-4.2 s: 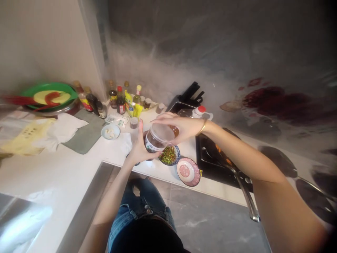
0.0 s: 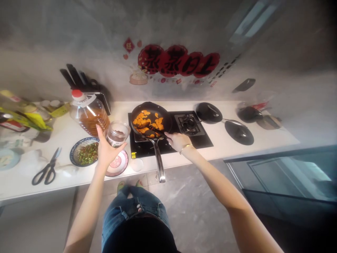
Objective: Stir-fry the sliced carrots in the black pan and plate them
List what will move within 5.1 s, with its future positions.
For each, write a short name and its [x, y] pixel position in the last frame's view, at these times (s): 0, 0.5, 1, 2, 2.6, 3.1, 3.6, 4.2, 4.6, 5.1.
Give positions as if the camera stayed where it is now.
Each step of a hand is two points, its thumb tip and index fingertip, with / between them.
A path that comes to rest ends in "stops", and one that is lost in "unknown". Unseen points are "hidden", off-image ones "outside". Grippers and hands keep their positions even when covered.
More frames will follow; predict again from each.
clear jar of chili flakes: [117, 136] [139, 112] [140, 111] [142, 110] [144, 107] [139, 106] [118, 142] [124, 152] [122, 148] [123, 137]
black spatula: [155, 130] [178, 141] [178, 146] [176, 146] [178, 146] [174, 136] [162, 127] [174, 127] [158, 119] [169, 136]
left hand: [125, 143]/[95, 124] [139, 124]/[131, 96] [139, 118]/[136, 90] [141, 118]/[139, 93] [143, 116]/[141, 91] [144, 117]/[119, 90] [128, 150]/[93, 138] [132, 161]/[98, 149] [130, 157]/[98, 144] [131, 147]/[98, 128]
right hand: [168, 140]/[165, 134] [189, 151]/[186, 144] [189, 157]/[186, 150] [188, 158]/[185, 150] [191, 157]/[187, 149] [192, 140]/[187, 138] [173, 132]/[171, 131] [188, 128]/[185, 127] [164, 125]/[163, 121] [181, 139]/[177, 136]

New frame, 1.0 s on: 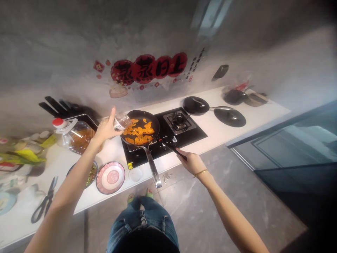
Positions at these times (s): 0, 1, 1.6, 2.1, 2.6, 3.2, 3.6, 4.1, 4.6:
clear jar of chili flakes: [122, 123] [124, 122] [125, 118] [117, 119] [105, 158] [114, 166] [111, 163] [107, 153] hidden
black spatula: [170, 146] [169, 147] [170, 147] [162, 138] [149, 132] [159, 130] [144, 125] [157, 139] [156, 133]
left hand: [123, 130]/[112, 106] [125, 130]/[117, 107] [127, 127]/[119, 104] [125, 128]/[94, 110] [117, 163]/[79, 161] [125, 173]/[87, 170] [121, 170]/[86, 165] [118, 161]/[80, 151] unknown
right hand: [179, 155]/[175, 148] [178, 156]/[174, 149] [179, 155]/[176, 148] [174, 139]/[171, 138] [157, 135]/[156, 134] [169, 128]/[167, 127] [148, 130]/[148, 127] [165, 140]/[162, 138] [164, 139]/[162, 135]

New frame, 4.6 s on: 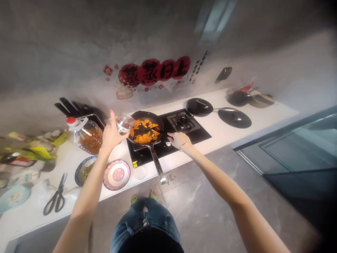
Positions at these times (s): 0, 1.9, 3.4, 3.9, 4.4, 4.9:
clear jar of chili flakes: hidden [121, 166] [121, 173] [114, 175] [108, 182] [95, 194]
translucent round jar lid: [140, 173] [140, 173] [140, 173] [140, 173] [140, 173] [134, 184]
black spatula: [161, 132] [157, 126] [154, 128] [156, 131] [156, 139] [156, 139]
right hand: [169, 137]/[167, 134] [165, 125]/[167, 125] [163, 128]/[162, 127] [168, 138]/[165, 132] unknown

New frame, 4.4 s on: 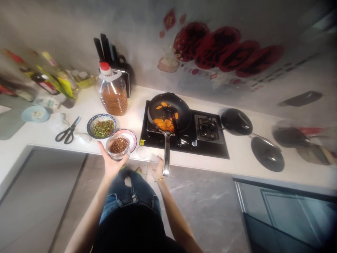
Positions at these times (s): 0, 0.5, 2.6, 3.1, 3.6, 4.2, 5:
clear jar of chili flakes: [117, 147] [103, 151] outside outside outside hidden hidden
translucent round jar lid: [143, 152] [134, 158] hidden hidden outside hidden hidden
black spatula: [176, 129] [176, 129] hidden hidden hidden [184, 120] [180, 121]
left hand: [129, 156]/[97, 142] [115, 159]/[84, 144] [20, 109]/outside unknown

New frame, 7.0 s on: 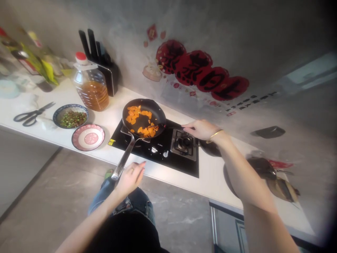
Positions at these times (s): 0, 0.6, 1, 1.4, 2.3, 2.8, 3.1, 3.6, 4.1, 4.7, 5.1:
black pan with steel handle: [144, 118] [144, 118] [144, 118] [144, 118] [146, 120] [134, 116] [128, 114] [126, 108] [126, 107] [130, 110] [124, 118]
black spatula: [170, 125] [160, 128] [156, 118] [168, 126] [153, 125] [152, 133] [148, 117] [152, 114] [145, 120] [157, 126] [136, 144]
silver stove knob: [154, 150] [154, 150] [154, 150] [159, 145] [154, 148] stops
left hand: [142, 171]/[145, 164] [155, 174]/[159, 170] [159, 160]/[161, 154] [159, 150]/[159, 143] [130, 161]/[122, 157] [132, 158]/[133, 158] [133, 156]/[134, 158] [133, 154]/[135, 157] [134, 155]/[135, 157] [129, 153]/[122, 159] [117, 172]/[111, 177]
right hand: [184, 129]/[180, 128] [171, 132]/[167, 128] [163, 126]/[161, 122] [185, 130]/[181, 127] [162, 128]/[160, 126] [160, 139]/[159, 136] [152, 126]/[154, 122] [157, 126]/[160, 122] [152, 129]/[154, 126] [164, 139]/[164, 133] [150, 168]/[149, 157]

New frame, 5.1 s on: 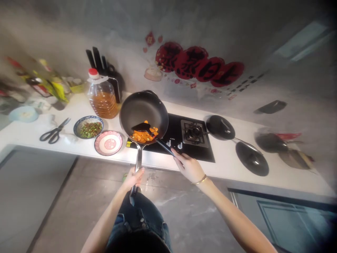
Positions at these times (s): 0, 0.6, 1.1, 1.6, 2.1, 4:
black pan with steel handle: [144, 117] [94, 124] [90, 120] [99, 118] [99, 117] [74, 111]
black spatula: [156, 140] [126, 135] [122, 141] [124, 142] [121, 138] [135, 151]
left hand: [145, 168]/[140, 174] [110, 184]/[103, 190] [91, 176]/[89, 181] [91, 171]/[89, 175] [88, 171]/[86, 175] [82, 181]/[77, 187]
right hand: [175, 158]/[171, 149] [148, 149]/[143, 144] [135, 147]/[133, 143] [140, 148]/[137, 143] [136, 146]/[134, 140] [144, 174]/[141, 172]

